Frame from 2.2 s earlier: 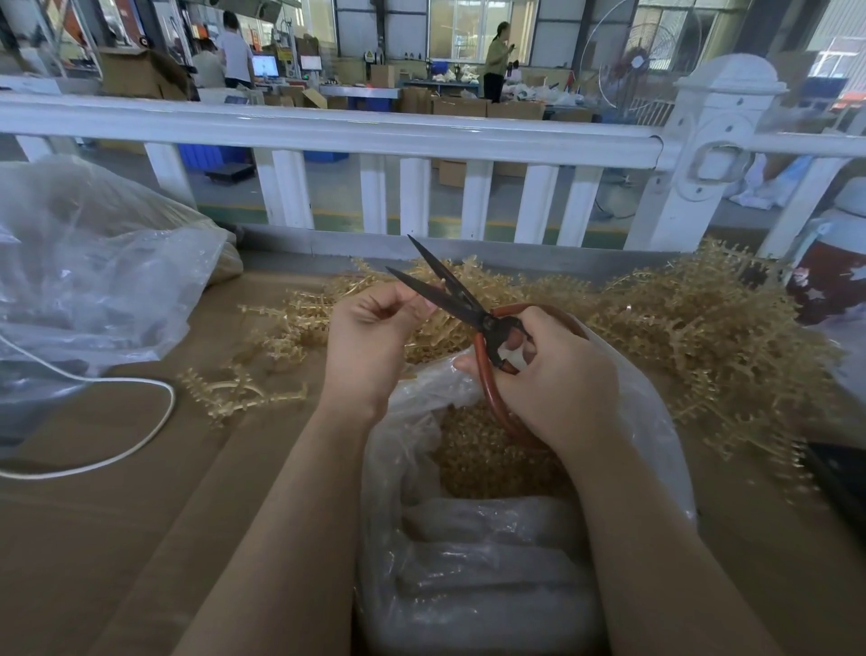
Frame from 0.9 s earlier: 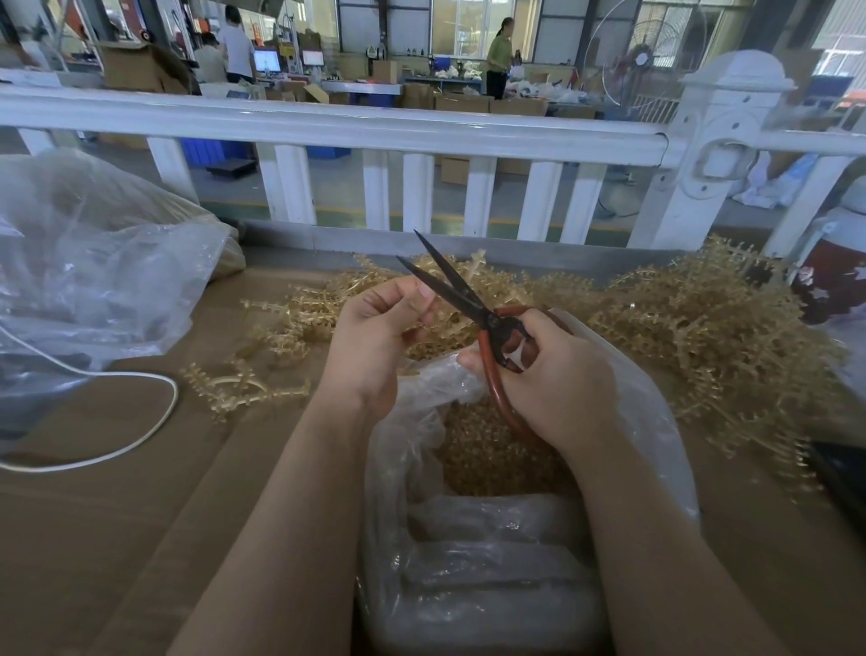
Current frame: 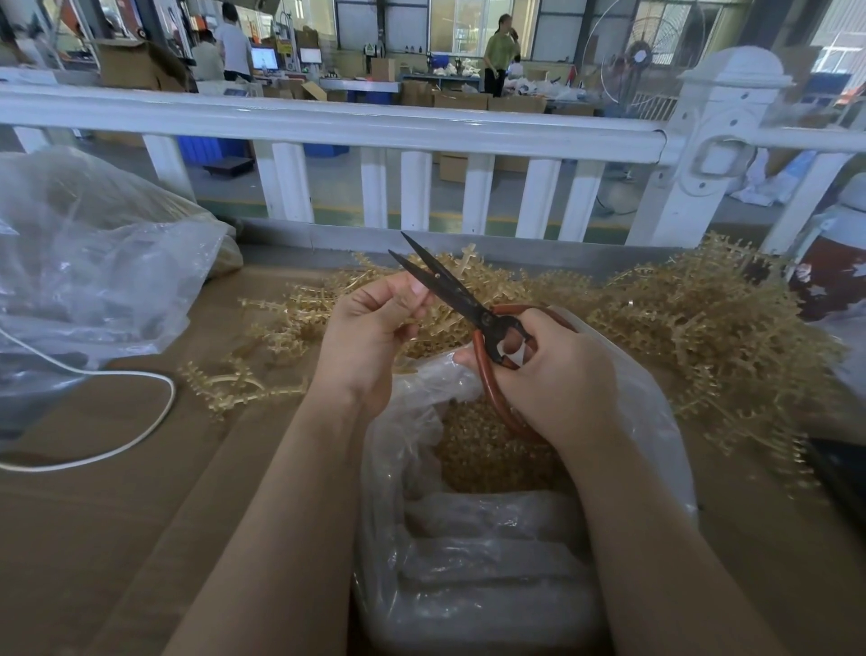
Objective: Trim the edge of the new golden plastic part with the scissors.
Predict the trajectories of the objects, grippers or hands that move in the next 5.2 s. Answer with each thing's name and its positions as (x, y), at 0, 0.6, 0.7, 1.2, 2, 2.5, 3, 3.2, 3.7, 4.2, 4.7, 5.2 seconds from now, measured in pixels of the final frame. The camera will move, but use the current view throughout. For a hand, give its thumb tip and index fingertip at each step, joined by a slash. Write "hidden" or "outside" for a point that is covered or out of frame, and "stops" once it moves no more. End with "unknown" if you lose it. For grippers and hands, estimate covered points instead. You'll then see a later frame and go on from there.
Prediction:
red-handled scissors: (487, 321) (498, 306) (496, 306) (495, 307) (488, 321) (487, 319) (489, 320) (487, 319) (488, 322) (487, 326) (489, 321) (503, 310)
golden plastic sprig: (428, 293) (463, 321) (469, 325) (459, 315) (426, 289) (430, 289) (433, 289) (432, 287) (424, 282) (421, 282) (425, 283) (401, 280)
left hand: (429, 285)/(436, 291) (464, 321)/(466, 319) (470, 328)/(471, 323) (460, 313)/(459, 313) (428, 298)/(440, 288) (433, 293)/(443, 291) (437, 306)/(446, 295) (439, 305)/(447, 297) (410, 282)/(430, 281) (412, 285)/(426, 296) (426, 283)/(448, 285) (392, 271)/(408, 278)
right hand: (457, 349)/(500, 345) (470, 331)/(484, 338) (471, 334)/(482, 340) (473, 341)/(478, 341) (458, 351)/(500, 343) (457, 349)/(504, 344) (459, 348)/(502, 340) (458, 348)/(497, 342) (457, 349)/(496, 342) (457, 353)/(497, 347) (460, 349)/(490, 341) (470, 337)/(501, 345)

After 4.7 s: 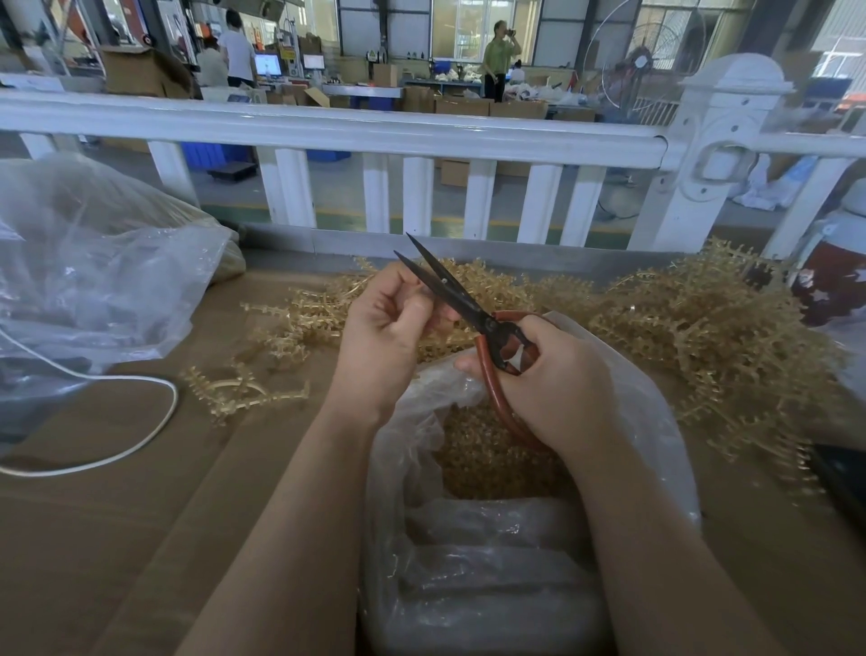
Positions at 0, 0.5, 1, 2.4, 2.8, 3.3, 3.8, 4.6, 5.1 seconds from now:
red-handled scissors: (490, 326) (504, 315) (519, 309) (551, 289) (561, 288) (523, 305) stops
golden plastic sprig: (426, 288) (401, 285) (366, 281) (498, 417) (454, 308) (476, 326) (477, 332) (483, 352) (488, 351)
left hand: (427, 288)/(449, 291) (393, 277)/(409, 283) (368, 266)/(374, 268) (506, 421)/(505, 406) (449, 305)/(444, 314) (469, 313)/(458, 312) (482, 341)/(488, 334) (480, 357)/(484, 368) (482, 351)/(491, 365)
right hand: (461, 354)/(492, 346) (471, 343)/(502, 350) (482, 330)/(505, 333) (507, 322)/(504, 326) (517, 306)/(505, 327) (487, 335)/(486, 339) (491, 336)/(496, 335) (498, 341)/(503, 387) (502, 343)/(483, 335)

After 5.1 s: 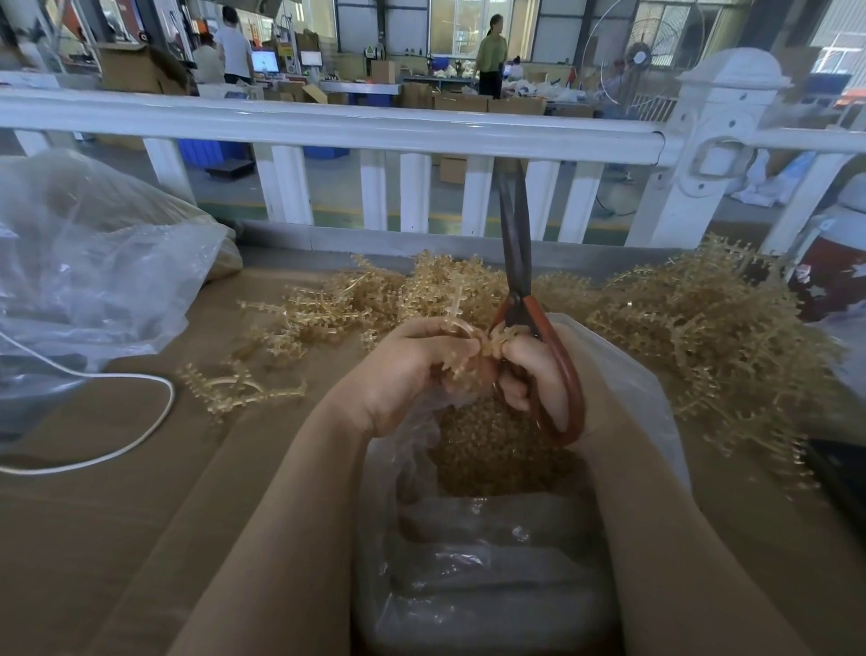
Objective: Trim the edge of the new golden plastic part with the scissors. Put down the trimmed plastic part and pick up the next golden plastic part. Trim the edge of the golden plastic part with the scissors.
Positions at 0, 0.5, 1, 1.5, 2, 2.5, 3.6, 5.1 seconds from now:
red-handled scissors: (521, 300) (521, 294) (496, 317) (494, 320) (521, 299) (551, 284) (532, 289) (496, 324)
golden plastic sprig: (480, 348) (286, 288) (247, 390) stops
golden plastic sprig: hidden hidden hidden hidden (379, 261) (428, 286) (444, 288) (392, 263)
left hand: (478, 348)/(487, 362) (300, 296)/(312, 328) (265, 339)/(252, 303) (405, 338)/(387, 331) (376, 267)/(419, 285) (423, 276)/(456, 299) (495, 333)/(496, 320) (448, 296)/(449, 294)
right hand: (499, 340)/(479, 333) (496, 331)/(497, 340) (483, 339)/(491, 345) (475, 338)/(492, 344) (499, 322)/(499, 330) (509, 305)/(501, 332) (494, 325)/(492, 326) (462, 355)/(497, 336)

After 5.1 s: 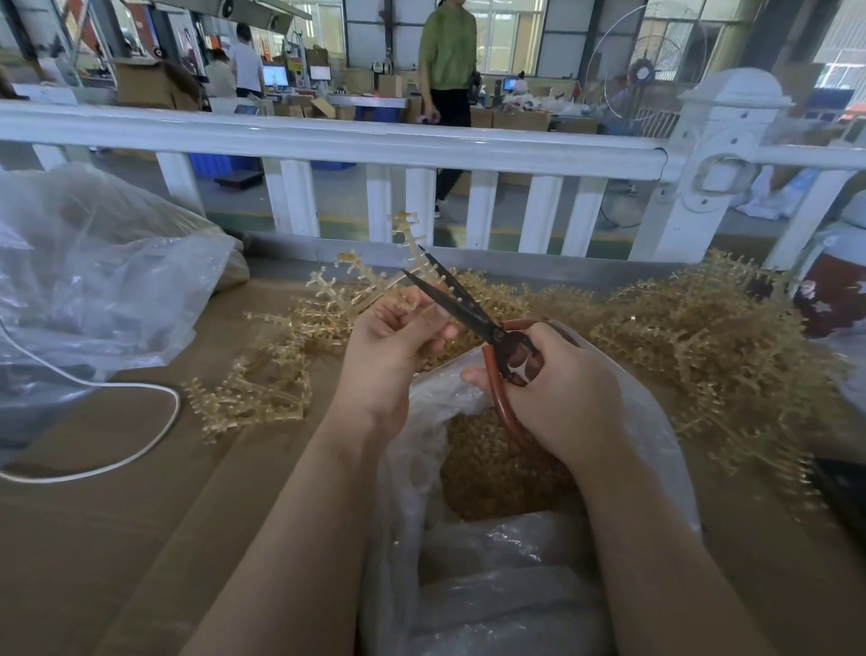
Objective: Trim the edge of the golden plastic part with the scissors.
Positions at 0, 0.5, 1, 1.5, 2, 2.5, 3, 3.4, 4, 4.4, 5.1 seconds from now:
red-handled scissors: (498, 338) (498, 338) (498, 337) (496, 341) (498, 328) (516, 316) (515, 317) (514, 317) (496, 344) (492, 351) (494, 354)
golden plastic sprig: (396, 277) (400, 280) (404, 284) (396, 287) (429, 310) (431, 317) (446, 322) (451, 350) (430, 342) stops
left hand: (451, 310)/(452, 309) (456, 317)/(452, 314) (461, 322)/(456, 321) (446, 316)/(444, 309) (480, 354)/(481, 348) (475, 345)/(466, 369) (491, 340)/(473, 309) (483, 340)/(478, 345) (443, 327)/(445, 324) (443, 336)/(452, 328) (443, 337)/(454, 325)
right hand: (464, 369)/(499, 350) (466, 368)/(497, 348) (466, 369)/(500, 356) (461, 372)/(494, 360) (469, 352)/(479, 361) (487, 351)/(488, 354) (489, 349)/(489, 352) (490, 348)/(491, 351) (461, 384)/(499, 357) (459, 389)/(500, 364) (465, 378)/(498, 365)

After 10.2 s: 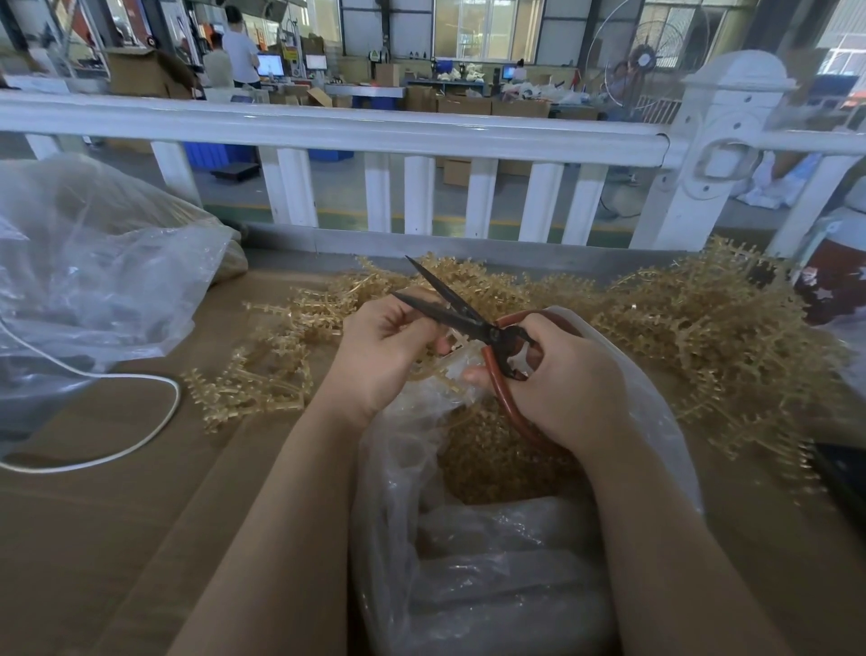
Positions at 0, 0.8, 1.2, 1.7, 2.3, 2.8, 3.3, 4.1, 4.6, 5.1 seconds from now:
red-handled scissors: (492, 335) (492, 336) (490, 336) (489, 337) (497, 319) (566, 287) (557, 285) (498, 322) (493, 334) (495, 331)
golden plastic sprig: (437, 342) (438, 341) (438, 341) (439, 342) (459, 344) (479, 324) (472, 304) (405, 280) stops
left hand: (430, 322)/(447, 327) (441, 323)/(451, 339) (442, 320)/(451, 336) (440, 316)/(451, 330) (464, 319)/(466, 320) (483, 352)/(477, 329) (477, 326)/(474, 332) (440, 297)/(433, 290) (440, 307)/(433, 299) (445, 310)/(444, 297)
right hand: (463, 363)/(499, 345) (465, 363)/(493, 344) (462, 362)/(490, 346) (459, 363)/(488, 348) (470, 355)/(476, 350) (516, 316)/(511, 327) (513, 316)/(508, 318) (464, 357)/(491, 340) (464, 372)/(499, 350) (470, 360)/(509, 351)

